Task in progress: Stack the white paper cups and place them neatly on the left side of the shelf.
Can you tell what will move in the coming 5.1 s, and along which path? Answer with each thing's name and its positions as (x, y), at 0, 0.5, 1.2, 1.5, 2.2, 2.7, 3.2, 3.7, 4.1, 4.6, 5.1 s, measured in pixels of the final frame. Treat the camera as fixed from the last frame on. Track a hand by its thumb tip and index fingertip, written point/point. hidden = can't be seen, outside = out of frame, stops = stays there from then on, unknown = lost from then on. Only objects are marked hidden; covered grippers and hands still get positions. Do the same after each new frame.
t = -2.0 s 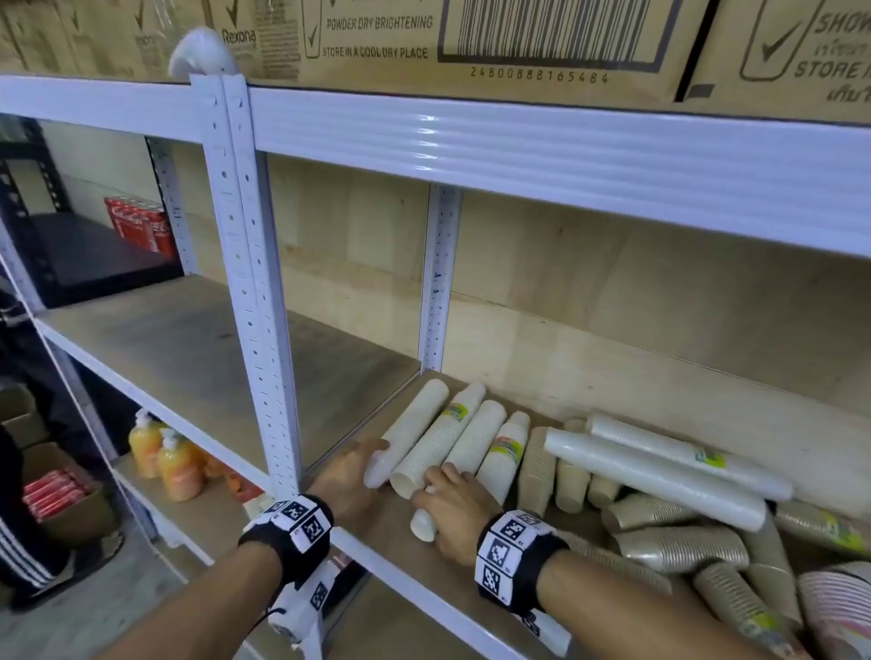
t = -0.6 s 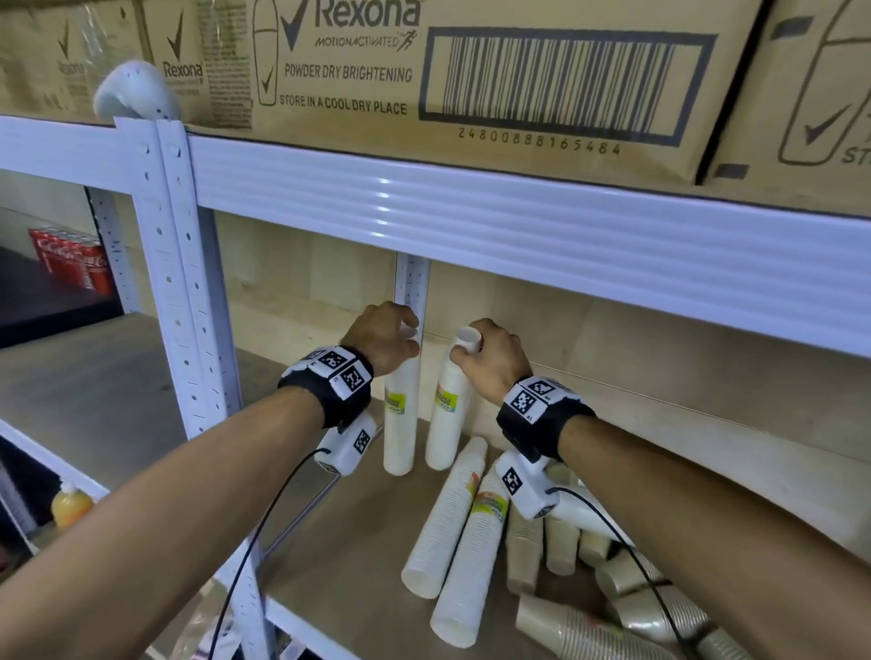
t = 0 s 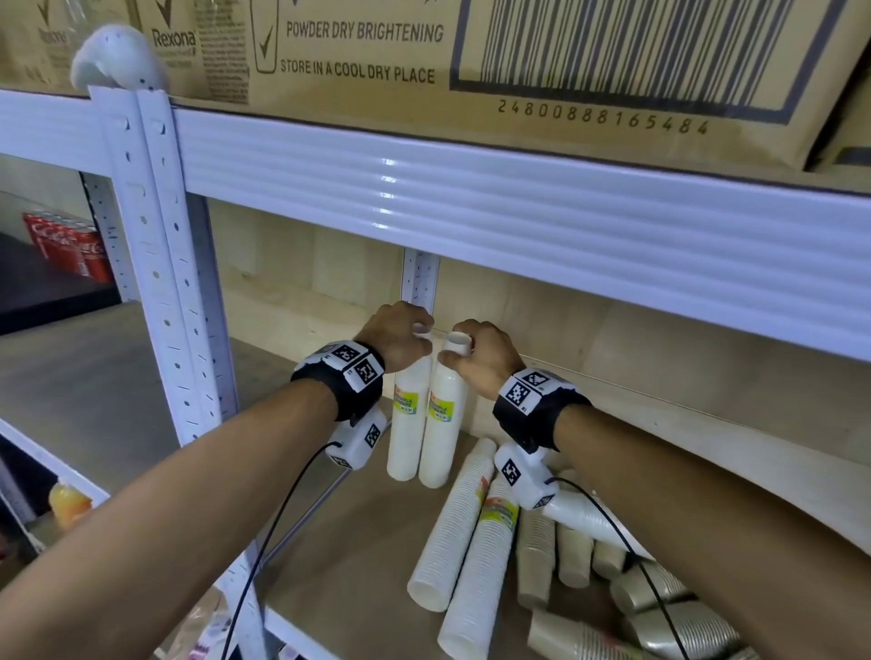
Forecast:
sleeve of white paper cups: (407, 412) (410, 410) (430, 431) stops
sleeve of white paper cups: (442, 411) (443, 412) (461, 353) stops
sleeve of white paper cups: (455, 524) (455, 524) (455, 524) (455, 524) (473, 549) (468, 540) (475, 536) (478, 442) (438, 449) (422, 480) (452, 555)
sleeve of white paper cups: (592, 521) (592, 521) (592, 521) (592, 521) (685, 575) (677, 563) (682, 548) (623, 461) (502, 460) (466, 484) (471, 494)
left hand: (429, 341)/(432, 322) (430, 341)/(430, 323) (450, 328)/(440, 298) (502, 342)/(492, 316) (477, 530)/(465, 483) (474, 562)/(448, 500) (460, 549)/(442, 494) (450, 490)/(441, 425) (425, 500)/(421, 454) (416, 524)/(416, 489) (456, 399)/(429, 374)
right hand: (438, 354)/(447, 335) (443, 348)/(448, 325) (466, 364)/(477, 320) (512, 409)/(517, 365) (600, 537)/(593, 484) (613, 540)/(603, 493) (615, 529)/(607, 478) (552, 407)/(575, 370) (475, 415)/(493, 386) (448, 455)/(466, 422) (456, 388)/(478, 368)

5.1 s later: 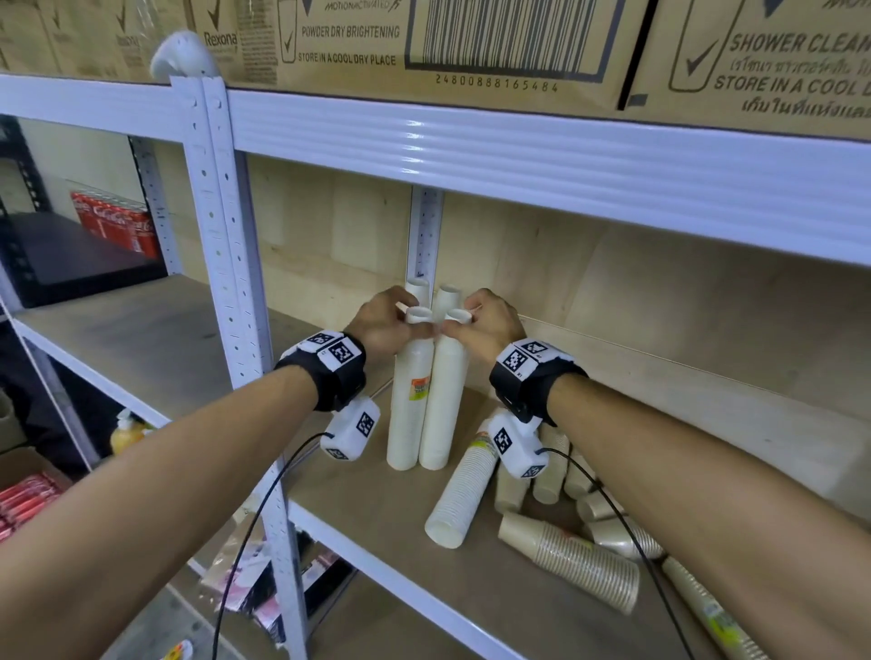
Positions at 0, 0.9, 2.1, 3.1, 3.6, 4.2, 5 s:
sleeve of white paper cups: (410, 391) (409, 390) (406, 384) (415, 355) stops
sleeve of white paper cups: (444, 391) (447, 391) (441, 386) (466, 358) stops
sleeve of white paper cups: (673, 449) (673, 449) (673, 449) (673, 449) (673, 449) (635, 441) (646, 442)
left hand: (441, 331)/(421, 313) (430, 324)/(428, 315) (423, 317)/(425, 307) (432, 276)/(430, 258) (524, 349)/(520, 332) (504, 467)/(484, 424) (492, 481)/(478, 424)
right hand: (442, 323)/(462, 309) (440, 326)/(456, 304) (444, 321)/(447, 313) (460, 305)/(470, 284) (576, 372)/(587, 347) (673, 463)/(686, 426) (708, 484)/(710, 459)

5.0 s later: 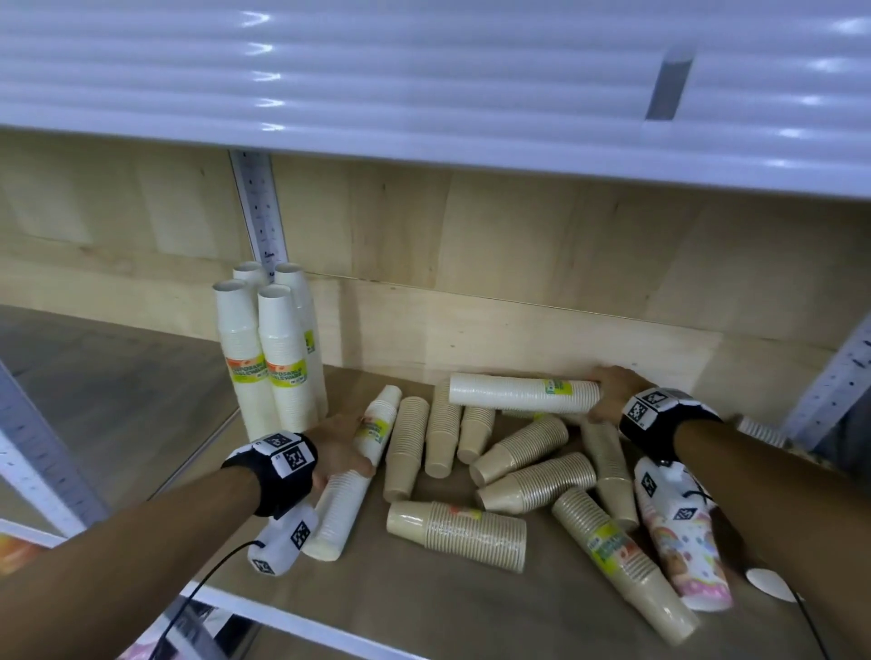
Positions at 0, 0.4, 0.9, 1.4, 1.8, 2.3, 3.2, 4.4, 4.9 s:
sleeve of white paper cups: (354, 472) (353, 451) (321, 411) (295, 411) (288, 423) (271, 444) (265, 452) (259, 456) (209, 454)
sleeve of white paper cups: (525, 393) (524, 382) (490, 361) (341, 393) (312, 441) (307, 459) (300, 467) (269, 491) (166, 530)
left hand: (378, 471)/(363, 410) (370, 462)/(356, 407) (344, 428)/(326, 379) (324, 433)/(297, 385) (320, 444)/(286, 373) (307, 368)/(275, 316) (308, 341)/(302, 313) (306, 342)/(302, 312) (260, 332)/(258, 300)
right hand: (586, 420)/(587, 395) (585, 394)/(590, 360) (486, 295)/(502, 260) (348, 285)/(354, 247) (321, 342)/(325, 302) (315, 336)/(338, 326) (327, 337)/(335, 320) (332, 334)/(330, 314) (292, 331)/(279, 316)

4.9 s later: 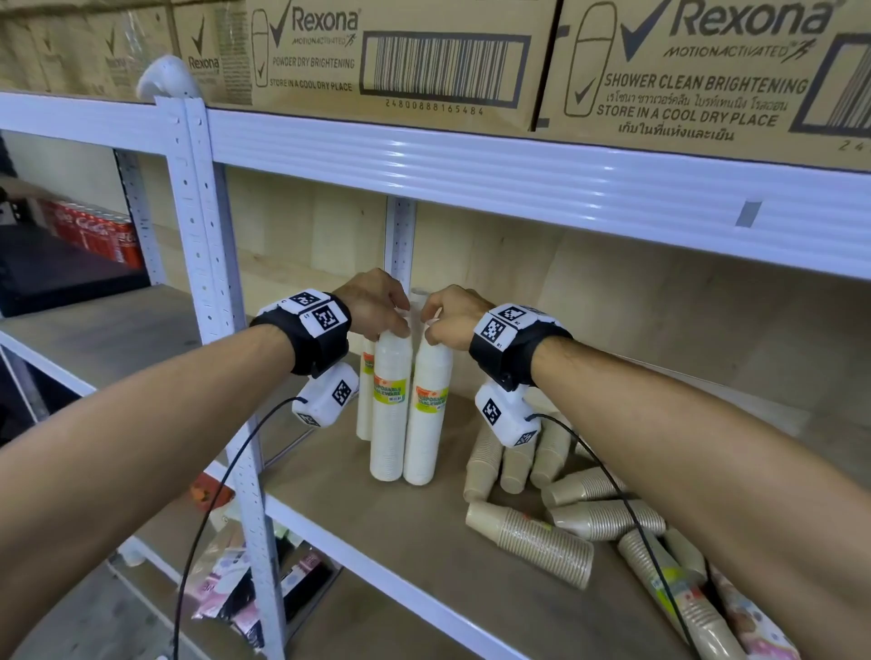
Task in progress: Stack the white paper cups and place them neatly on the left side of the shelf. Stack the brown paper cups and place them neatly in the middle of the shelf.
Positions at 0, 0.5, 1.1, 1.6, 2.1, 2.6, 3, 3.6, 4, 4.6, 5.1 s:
sleeve of white paper cups: (391, 399) (353, 389) (353, 385) (357, 376) stops
sleeve of white paper cups: (429, 404) (379, 383) (374, 382) (396, 367) stops
stack of brown paper cups: (483, 463) (483, 463) (483, 463) (483, 463) (483, 463) (485, 457) (485, 456) (461, 438) (461, 454) stops
stack of brown paper cups: (531, 543) (531, 543) (531, 543) (531, 543) (531, 543) (525, 538) (523, 536) (514, 489) (503, 460) (497, 465) (498, 464)
left hand: (409, 332)/(407, 310) (370, 332)/(369, 311) (378, 310)/(375, 294) (469, 315)/(466, 297) (483, 452)/(476, 430) (500, 489)/(481, 454) (482, 491)/(476, 445) (451, 423)/(450, 411) (476, 420)/(480, 407) stops
right hand: (434, 334)/(423, 323) (392, 324)/(384, 309) (397, 322)/(394, 304) (471, 361)/(474, 341) (505, 472)/(505, 446) (497, 538)/(502, 500) (497, 545)/(499, 503) (494, 484)/(500, 438) (500, 455)/(515, 424) (493, 441)/(499, 420) (492, 425)/(498, 412)

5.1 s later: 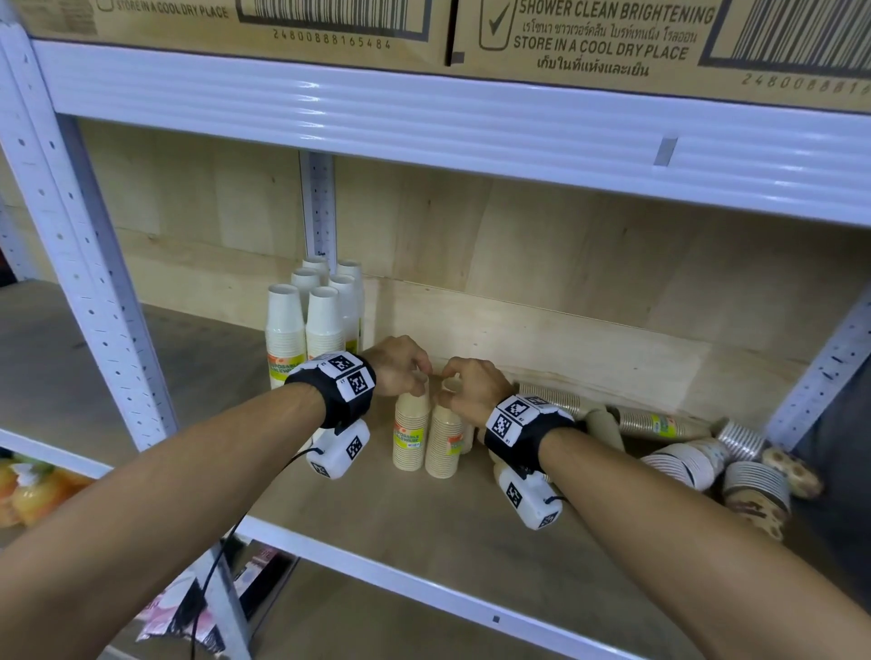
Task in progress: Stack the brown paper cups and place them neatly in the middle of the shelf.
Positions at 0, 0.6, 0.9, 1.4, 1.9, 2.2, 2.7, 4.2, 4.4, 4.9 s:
stack of brown paper cups: (410, 427) (411, 427) (410, 426) (394, 401) (407, 376) (409, 371) (408, 367) (418, 356) stops
stack of brown paper cups: (445, 430) (445, 430) (444, 431) (428, 404) (430, 371) stops
stack of brown paper cups: (541, 454) (541, 454) (541, 454) (541, 454) (541, 454) (541, 454) (541, 454) (544, 457) (543, 458) (533, 437)
left hand: (424, 389)/(429, 375) (423, 388)/(432, 373) (422, 390)/(431, 376) (409, 362)/(411, 351) (406, 339)/(410, 329) (405, 340)/(409, 331) (407, 325)/(416, 310) (478, 438)/(459, 401) (476, 442)/(455, 400) (461, 413)/(448, 388)
right hand: (436, 392)/(441, 379) (438, 387)/(445, 375) (438, 396)/(435, 380) (421, 367)/(431, 363) (431, 344)/(434, 337) (426, 345)/(429, 336) (437, 342)/(441, 322) (517, 491)/(510, 452) (519, 492)/(511, 453) (513, 465)/(519, 431)

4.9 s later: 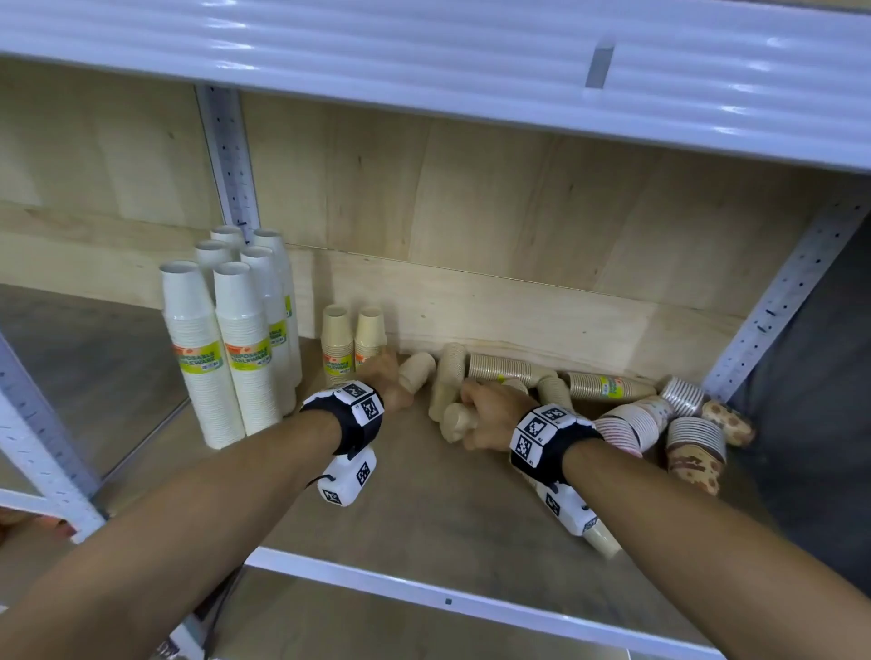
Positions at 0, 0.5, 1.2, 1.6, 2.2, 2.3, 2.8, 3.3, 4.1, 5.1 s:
stack of brown paper cups: (410, 377) (388, 385) (365, 402) (366, 402) (369, 402) (369, 401) (370, 401) (370, 401) (330, 379) (330, 383)
stack of brown paper cups: (476, 418) (448, 392) (400, 399) (402, 404) (406, 404) (407, 404) (407, 405) (405, 404) (366, 378) (359, 375)
left hand: (407, 392)/(393, 367) (390, 350)/(388, 338) (382, 357)/(377, 354) (375, 361)/(387, 347) (382, 358)/(384, 342) (386, 357)/(383, 341) (381, 359)/(386, 347) (381, 360)/(387, 350) (343, 331)/(343, 322) (368, 313)/(367, 294)
right hand: (462, 443)/(467, 407) (424, 377)/(432, 340) (395, 373)/(407, 346) (394, 364)/(407, 343) (397, 360)/(406, 346) (393, 361)/(403, 345) (397, 359)/(409, 343) (396, 362)/(406, 351) (366, 343)/(364, 340) (412, 332)/(416, 314)

